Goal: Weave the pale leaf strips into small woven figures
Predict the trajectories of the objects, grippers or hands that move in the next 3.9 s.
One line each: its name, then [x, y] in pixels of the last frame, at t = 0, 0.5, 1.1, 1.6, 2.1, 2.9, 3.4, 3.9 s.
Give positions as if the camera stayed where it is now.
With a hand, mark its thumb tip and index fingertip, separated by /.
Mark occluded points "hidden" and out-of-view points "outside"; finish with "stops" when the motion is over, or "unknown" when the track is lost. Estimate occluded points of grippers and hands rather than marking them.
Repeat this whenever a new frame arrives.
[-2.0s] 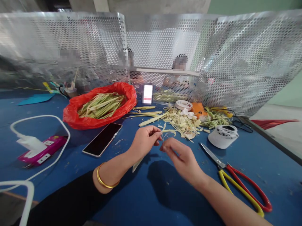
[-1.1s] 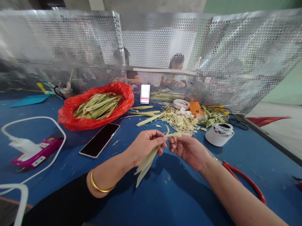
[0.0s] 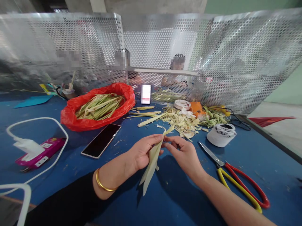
bundle of pale leaf strips: [152, 161] [151, 164] [158, 174] [154, 184] [159, 181] [155, 179] [155, 184] [154, 185]
thin white string: [165, 133] [165, 136] [168, 140] [166, 148] [165, 147] [159, 149] stops
left hand: [164, 137]/[164, 137] [167, 139]/[164, 139] [166, 146]/[167, 148] [165, 174]/[164, 162] [152, 156]/[156, 150] [162, 145]/[160, 148] [163, 148]/[161, 151] [162, 152]/[161, 156]
right hand: [165, 143]/[163, 142] [167, 143]/[169, 149] [171, 140]/[172, 144] [168, 143]/[169, 145] [165, 146]/[166, 149] [163, 150]/[159, 153] [162, 150]/[162, 156] [163, 140]/[160, 146]

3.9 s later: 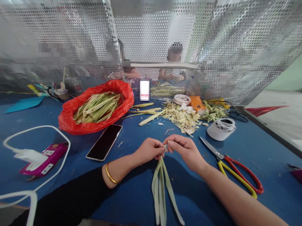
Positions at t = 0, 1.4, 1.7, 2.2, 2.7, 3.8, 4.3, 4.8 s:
left hand: [166, 151]/[165, 155] [167, 156]/[171, 158] [169, 155]/[170, 159] [169, 153]/[169, 158] [167, 151]/[170, 155] [167, 146]/[167, 150] [166, 144]/[164, 146] [165, 145]/[163, 145]
right hand: [167, 141]/[165, 146] [167, 143]/[163, 139] [167, 146]/[161, 137] [165, 147]/[167, 148] [165, 143]/[168, 149] [165, 141]/[169, 149] [165, 148]/[168, 152] [166, 155]/[165, 159]

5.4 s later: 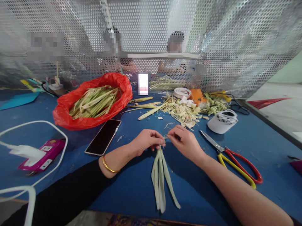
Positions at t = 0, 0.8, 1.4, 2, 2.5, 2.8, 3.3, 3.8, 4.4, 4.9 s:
left hand: [166, 142]/[164, 142] [167, 142]/[165, 141] [166, 142]/[164, 141] [166, 141]/[163, 140] [161, 137]/[163, 140] [163, 138]/[163, 140] [163, 138]/[163, 140] [157, 131]/[156, 135] [159, 130]/[158, 134] [162, 135]/[159, 140]
right hand: [168, 136]/[169, 140] [168, 135]/[171, 140] [168, 140]/[164, 134] [163, 141]/[163, 136] [163, 142]/[163, 137] [163, 141]/[162, 140] [165, 139]/[165, 141] [179, 155]/[176, 158] [164, 149]/[165, 150] [167, 146]/[168, 147]

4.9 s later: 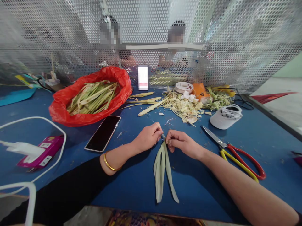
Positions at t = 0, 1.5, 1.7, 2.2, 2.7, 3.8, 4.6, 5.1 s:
left hand: [163, 131]/[160, 136] [168, 144]/[169, 147] [170, 140]/[169, 145] [167, 134]/[167, 140] [166, 136]/[164, 135] [159, 134]/[161, 135] [163, 134]/[164, 137] [155, 130]/[154, 133]
right hand: [168, 143]/[169, 143] [166, 136]/[167, 138] [170, 140]/[163, 134] [169, 135]/[169, 139] [168, 145]/[170, 150] [167, 139]/[162, 136] [166, 137]/[167, 140] [178, 154]/[184, 158]

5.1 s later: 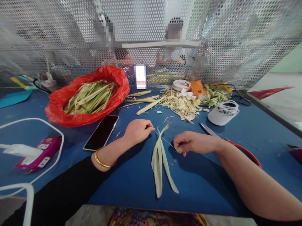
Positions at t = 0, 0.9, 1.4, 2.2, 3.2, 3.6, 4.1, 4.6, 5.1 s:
bundle of pale leaf strips: [159, 161] [155, 158] [155, 158] [159, 158] [148, 155] [146, 153] [147, 155] [149, 151] [154, 149]
scissors with red and yellow handles: [226, 141] [226, 141] [226, 141] [226, 141] [226, 141] [226, 141] [226, 141] [226, 141] [222, 146]
thin white string: [163, 138] [157, 137] [157, 136] [165, 129] [168, 123] [163, 123] [165, 123] [164, 130] [158, 118]
left hand: [153, 128]/[152, 131] [160, 126]/[154, 132] [159, 132]/[154, 137] [171, 123]/[167, 131] [169, 131]/[169, 135] [163, 127]/[165, 131] [167, 128]/[167, 133] [162, 124]/[163, 125] [163, 123]/[165, 124]
right hand: [177, 151]/[182, 155] [159, 137]/[165, 142] [158, 138]/[165, 142] [162, 131]/[167, 134] [178, 116]/[178, 123] [189, 111]/[189, 111] [172, 125]/[169, 127] [171, 133]/[171, 137] [223, 146]/[221, 143]

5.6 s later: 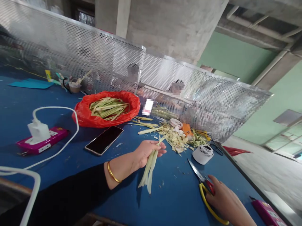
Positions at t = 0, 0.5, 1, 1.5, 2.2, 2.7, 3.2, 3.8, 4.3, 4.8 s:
bundle of pale leaf strips: [151, 165] [150, 164] [149, 166] [149, 168] [150, 168] [150, 168] [148, 163] [148, 159] [151, 155] [156, 161]
scissors with red and yellow handles: [206, 185] [207, 188] [175, 182] [175, 182] [176, 178] [175, 180] [195, 181] [198, 178] stops
left hand: [163, 148]/[164, 145] [163, 146]/[164, 144] [163, 150]/[166, 147] [163, 152]/[166, 148] [163, 152]/[167, 149] [162, 152]/[165, 150] [159, 148]/[162, 146] [161, 146]/[163, 143] [156, 139]/[159, 139] [162, 140]/[165, 140]
right hand: [212, 192]/[206, 177] [202, 192]/[196, 177] [185, 175]/[163, 176] [180, 171]/[162, 174] [179, 169]/[163, 172] [179, 171]/[162, 174] [197, 186]/[192, 175] [159, 144]/[158, 147] [185, 128]/[182, 127] [157, 148]/[156, 154]

